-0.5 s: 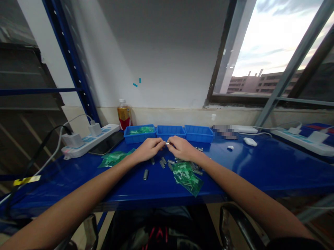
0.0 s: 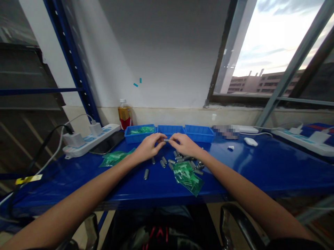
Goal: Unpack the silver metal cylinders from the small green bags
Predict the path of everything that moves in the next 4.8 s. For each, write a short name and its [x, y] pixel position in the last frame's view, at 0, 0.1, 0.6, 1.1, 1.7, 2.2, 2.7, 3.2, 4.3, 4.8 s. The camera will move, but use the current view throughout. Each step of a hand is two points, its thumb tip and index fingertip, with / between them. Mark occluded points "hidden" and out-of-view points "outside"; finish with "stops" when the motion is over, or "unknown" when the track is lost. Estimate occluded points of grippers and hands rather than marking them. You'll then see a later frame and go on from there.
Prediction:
silver metal cylinder: [166, 140] [173, 138] [186, 130] hidden hidden hidden hidden hidden hidden hidden
silver metal cylinder: [164, 160] [164, 160] [163, 155] [163, 153] [165, 151] [165, 144] stops
left hand: [165, 144]/[167, 139] [167, 150]/[168, 142] [163, 151]/[166, 151] [162, 154]/[163, 153] [165, 153]/[164, 152] [164, 147]/[164, 144] [166, 145]/[165, 146] [164, 147]/[164, 145] [167, 146]/[166, 145] [166, 143]/[164, 149]
right hand: [170, 141]/[171, 145] [175, 138]/[175, 141] [187, 131]/[186, 131] [185, 132]/[186, 132] [184, 131]/[184, 132] [167, 145]/[168, 148] [169, 146]/[168, 145] stops

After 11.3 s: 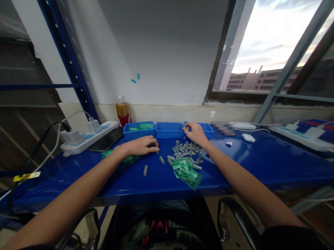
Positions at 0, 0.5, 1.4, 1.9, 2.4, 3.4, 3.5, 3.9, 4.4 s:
silver metal cylinder: [154, 151] [157, 150] [163, 141] stops
left hand: [159, 151]/[158, 150] [157, 151]/[156, 150] [164, 144]/[163, 142] [164, 142]/[163, 145] [163, 144]/[162, 142] stops
right hand: [184, 129]/[184, 128] [184, 129]/[184, 128] [167, 141]/[167, 146] [168, 142]/[166, 141] [166, 142]/[166, 144] [167, 142]/[166, 143] [168, 142]/[166, 142] [169, 142]/[167, 141] [168, 144]/[166, 147]

